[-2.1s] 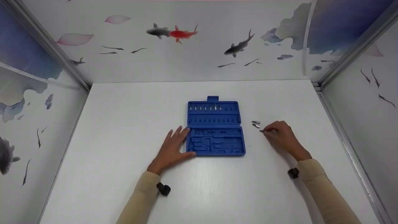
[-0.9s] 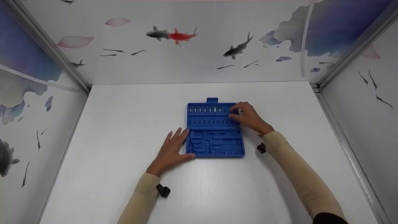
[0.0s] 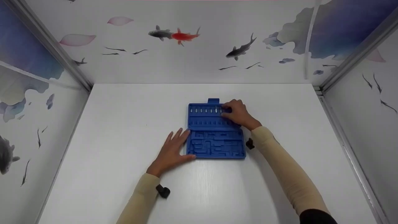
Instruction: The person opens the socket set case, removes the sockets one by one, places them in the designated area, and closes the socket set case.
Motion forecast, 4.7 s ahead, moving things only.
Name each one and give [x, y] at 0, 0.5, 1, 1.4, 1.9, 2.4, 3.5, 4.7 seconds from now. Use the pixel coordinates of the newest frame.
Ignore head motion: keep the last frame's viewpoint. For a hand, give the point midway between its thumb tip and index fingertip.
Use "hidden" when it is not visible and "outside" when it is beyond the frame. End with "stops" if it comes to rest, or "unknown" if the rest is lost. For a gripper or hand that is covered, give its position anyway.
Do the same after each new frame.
small silver bit socket: [221, 111] [221, 110] [221, 110] [221, 110] [222, 110] [222, 112] [250, 109] [259, 123]
right hand: [224, 111] [224, 111] [224, 111] [224, 110] [224, 112] [226, 112] [252, 112] [263, 123]

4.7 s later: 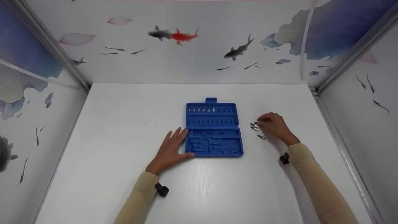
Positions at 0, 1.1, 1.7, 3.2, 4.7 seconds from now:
small silver bit socket: [214, 110] [214, 110] [214, 110] [215, 104] [261, 134]
right hand: [260, 122] [228, 114] [217, 112] [218, 106] [267, 135]

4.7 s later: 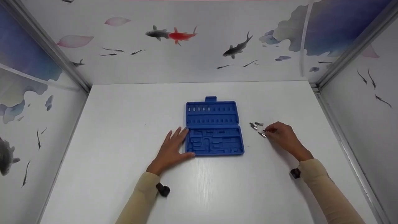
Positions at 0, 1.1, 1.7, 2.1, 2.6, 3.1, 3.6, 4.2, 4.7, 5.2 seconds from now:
right hand: [268, 133] [259, 123] [233, 117] [223, 113] [214, 111] [213, 110] stops

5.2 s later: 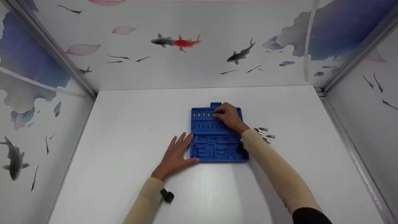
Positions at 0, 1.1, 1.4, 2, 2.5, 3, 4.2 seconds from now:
small silver bit socket: [215, 113] [261, 122] [269, 126] [273, 132] stops
right hand: [217, 113] [262, 123] [270, 128] [276, 134] [275, 121] [250, 120] [217, 116]

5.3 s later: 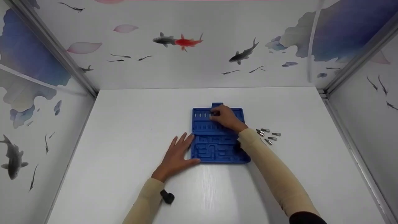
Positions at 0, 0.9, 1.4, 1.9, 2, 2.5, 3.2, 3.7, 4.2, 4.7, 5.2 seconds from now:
small silver bit socket: [210, 114] [210, 114] [211, 114] [219, 113] [222, 114] [243, 116] [264, 124] [269, 126] stops
right hand: [213, 115] [213, 116] [213, 115] [221, 116] [224, 117] [244, 118] [267, 126] [272, 128] [272, 123] [254, 121] [240, 122]

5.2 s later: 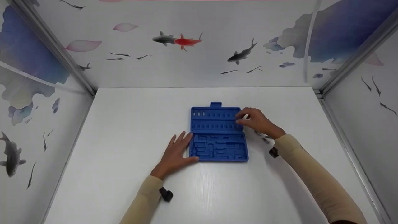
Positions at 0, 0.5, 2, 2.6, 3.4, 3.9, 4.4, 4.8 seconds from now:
right hand: [238, 121] [227, 118] [208, 115] [208, 114] [208, 113] [208, 115] [207, 115] [207, 111]

